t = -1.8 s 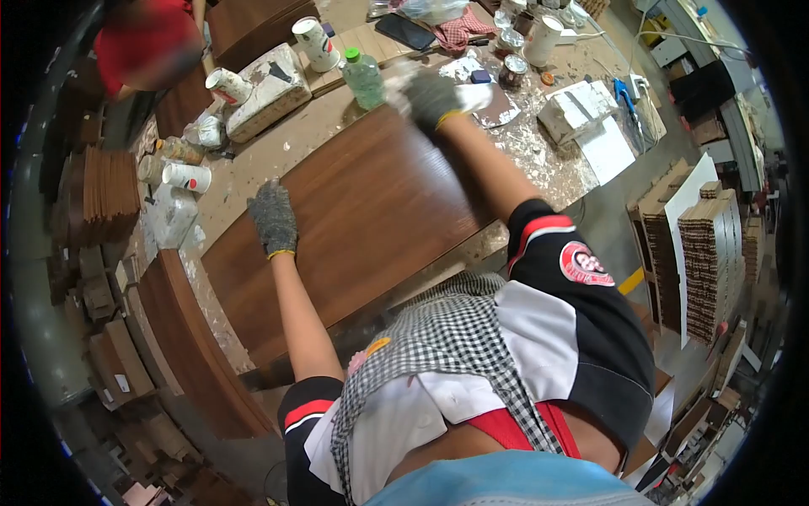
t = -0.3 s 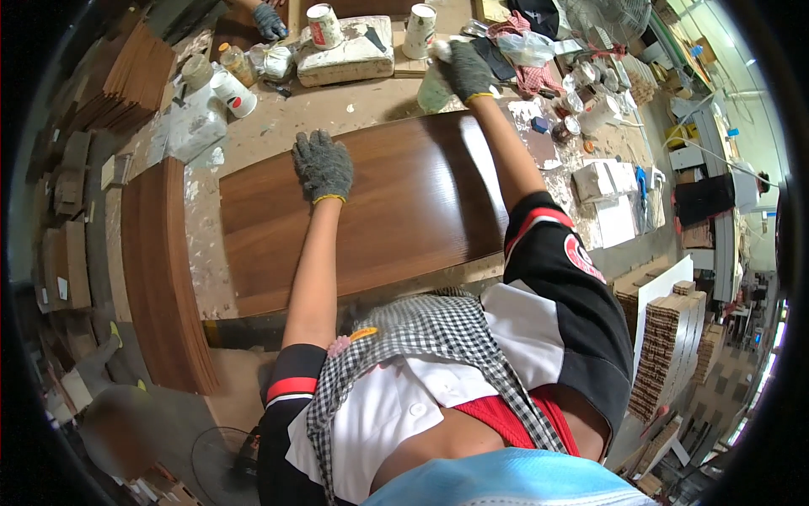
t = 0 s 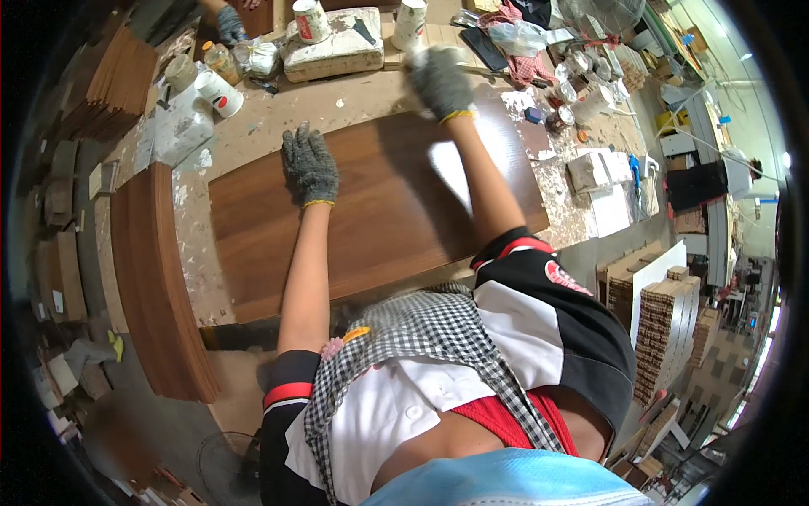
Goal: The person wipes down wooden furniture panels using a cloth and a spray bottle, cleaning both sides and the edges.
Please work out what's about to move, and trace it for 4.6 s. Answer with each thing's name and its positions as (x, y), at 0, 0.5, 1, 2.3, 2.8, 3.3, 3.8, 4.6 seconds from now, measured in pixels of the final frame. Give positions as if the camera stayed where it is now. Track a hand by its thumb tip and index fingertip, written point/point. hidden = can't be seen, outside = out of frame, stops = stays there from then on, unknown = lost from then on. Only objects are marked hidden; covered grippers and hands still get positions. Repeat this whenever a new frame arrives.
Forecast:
white cloth rag: (415, 66) (447, 96) (518, 98) (231, 176) (252, 223) (232, 184) (233, 177) (247, 166)
left hand: (314, 135)/(305, 125) (321, 137)/(312, 133) (324, 137)/(314, 131) (251, 292)/(240, 281) (251, 287)/(248, 278) (269, 294)/(244, 294) (272, 288)/(252, 287) (244, 295)/(235, 274)
right hand: (407, 67)/(429, 63) (420, 120)/(428, 101) (501, 107)/(504, 108) (212, 181)/(215, 178) (243, 268)/(227, 261) (215, 199)/(215, 185) (227, 187)/(209, 188) (271, 195)/(267, 185)

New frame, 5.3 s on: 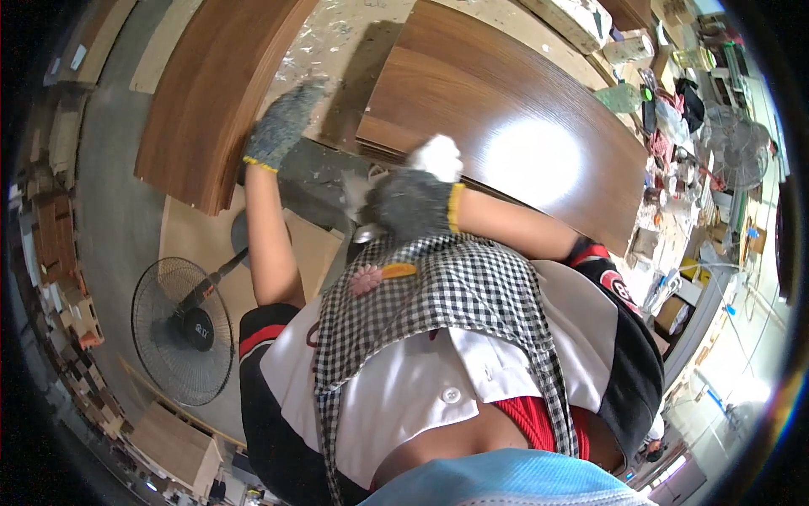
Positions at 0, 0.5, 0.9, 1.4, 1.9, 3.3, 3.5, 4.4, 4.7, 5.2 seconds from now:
white cloth rag: (423, 164) (486, 183) (623, 255) (629, 234) (565, 161) (565, 161) (565, 161) (565, 161) (565, 161) (567, 151)
small blue sanding block: (652, 185) (652, 185) (652, 185) (652, 185) (652, 185) (642, 148) (646, 146) (624, 222) (625, 247) (620, 246)
left hand: (317, 108)/(328, 82) (380, 79)/(348, 60) (367, 76)/(336, 54) (372, 74)/(340, 54) (362, 72)/(326, 55) (360, 76)/(324, 60) (360, 76)/(323, 60) (372, 69)/(339, 46) (537, 155)/(552, 120) (537, 165)/(559, 146)
right hand: (379, 217)/(374, 210) (505, 190)/(508, 170) (631, 255)/(627, 254) (636, 228)/(634, 227) (635, 161)/(638, 151) (644, 163)/(649, 145) (645, 156)/(653, 142) (626, 231)/(633, 216) (621, 259)/(633, 246) (619, 258)/(631, 243)

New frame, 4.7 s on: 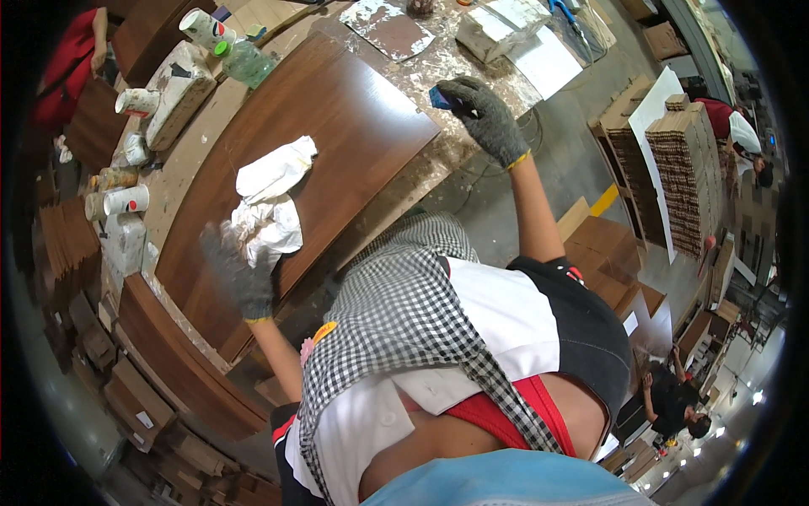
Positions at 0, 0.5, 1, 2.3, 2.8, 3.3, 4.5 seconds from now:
white cloth rag: (271, 202) (273, 183) (273, 184) (182, 264) (185, 269) (202, 268) (196, 344)
small blue sanding block: (440, 97) (433, 109) (421, 94) (313, 273) (290, 276) (229, 351) (174, 344)
left hand: (258, 242)/(223, 226) (281, 223)/(262, 199) (280, 221)/(261, 199) (196, 291)/(187, 283) (199, 291)/(183, 277) (207, 283)/(189, 266) (216, 340)/(214, 345)
right hand: (454, 112)/(438, 88) (448, 119)/(432, 92) (428, 99)/(414, 78) (331, 282)/(311, 261) (303, 286)/(285, 267) (247, 355)/(237, 347) (186, 331)/(180, 324)

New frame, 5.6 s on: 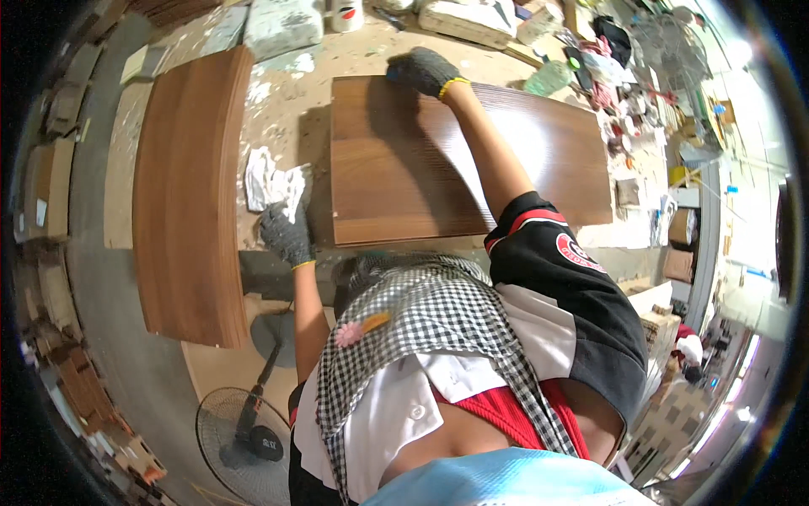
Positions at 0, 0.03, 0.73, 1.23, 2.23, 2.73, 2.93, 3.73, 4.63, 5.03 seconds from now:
white cloth rag: (274, 185) (275, 182) (231, 199) (156, 271) (458, 158) (396, 147) (537, 93) (583, 121) (463, 103) (412, 94)
small blue sanding block: (396, 73) (413, 76) (485, 78) (606, 117) (597, 149) stops
left hand: (295, 200)/(282, 202) (296, 200)/(282, 203) (247, 216)/(233, 219) (163, 281)/(158, 285) (452, 193)/(435, 155) (352, 175)/(334, 155) (372, 175)/(355, 157) (390, 186)/(375, 169) (299, 229)/(252, 224) (279, 236)/(242, 243)
right hand: (387, 70)/(387, 68) (407, 71)/(407, 70) (486, 86)/(481, 80) (598, 113)/(597, 105) (586, 139)/(588, 128) (416, 164)/(406, 147) (550, 117)/(552, 110) (597, 111)/(601, 115) (470, 82)/(468, 80) (409, 77)/(410, 78)

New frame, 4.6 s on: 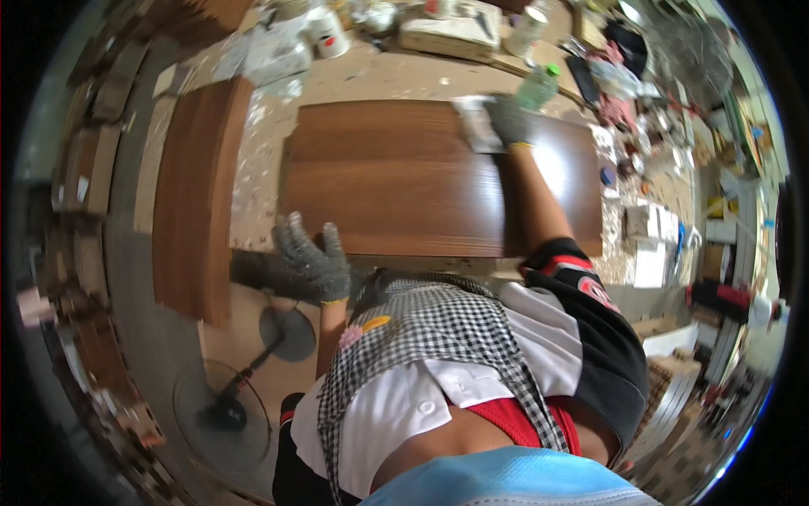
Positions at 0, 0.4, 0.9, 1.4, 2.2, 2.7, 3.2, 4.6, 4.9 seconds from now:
white cloth rag: (478, 123) (431, 116) (309, 139) (306, 160) (323, 219) (371, 254) (363, 219) (555, 100) (506, 61)
clear plastic bottle with green cap: (537, 87) (537, 87) (537, 87) (537, 87) (537, 87) (537, 87) (537, 87) (581, 61) (476, 77)
left hand: (328, 228)/(292, 222) (314, 232)/(284, 235) (323, 234)/(288, 237) (324, 232)/(296, 232) (274, 229)/(283, 216) (298, 251)/(297, 229) (268, 238)/(265, 225) (294, 200)/(265, 200) (286, 207)/(261, 204)
right hand: (483, 104)/(483, 102) (427, 101)/(429, 101) (292, 129)/(302, 124) (288, 163)/(296, 146) (308, 254)/(293, 243) (378, 259)/(355, 238) (318, 254)/(301, 243) (564, 60)/(551, 53) (508, 47)/(518, 44)

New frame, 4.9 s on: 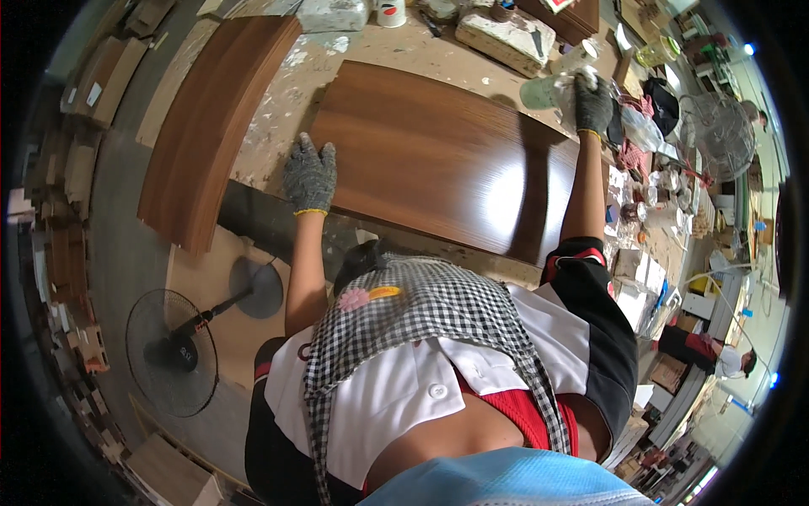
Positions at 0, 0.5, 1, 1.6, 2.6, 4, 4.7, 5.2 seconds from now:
white cloth rag: (574, 89) (418, 98) (369, 144) (474, 91) (487, 109) (618, 121) (567, 135) (552, 95)
clear plastic bottle with green cap: (545, 92) (561, 112) (561, 112) (561, 112) (561, 112) (561, 112) (588, 94) (559, 114)
left hand: (327, 146)/(299, 136) (306, 182)/(304, 170) (310, 179)/(301, 165) (322, 162)/(301, 147) (331, 142)/(316, 142) (307, 153)/(302, 146) (316, 146)/(310, 140) (372, 131)/(354, 114)
right hand: (581, 78)/(589, 79) (427, 90)/(422, 72) (319, 168)/(309, 144) (452, 120)/(457, 107) (439, 86)/(449, 84) (619, 120)/(618, 120) (598, 111)/(589, 98) (554, 79)/(562, 86)

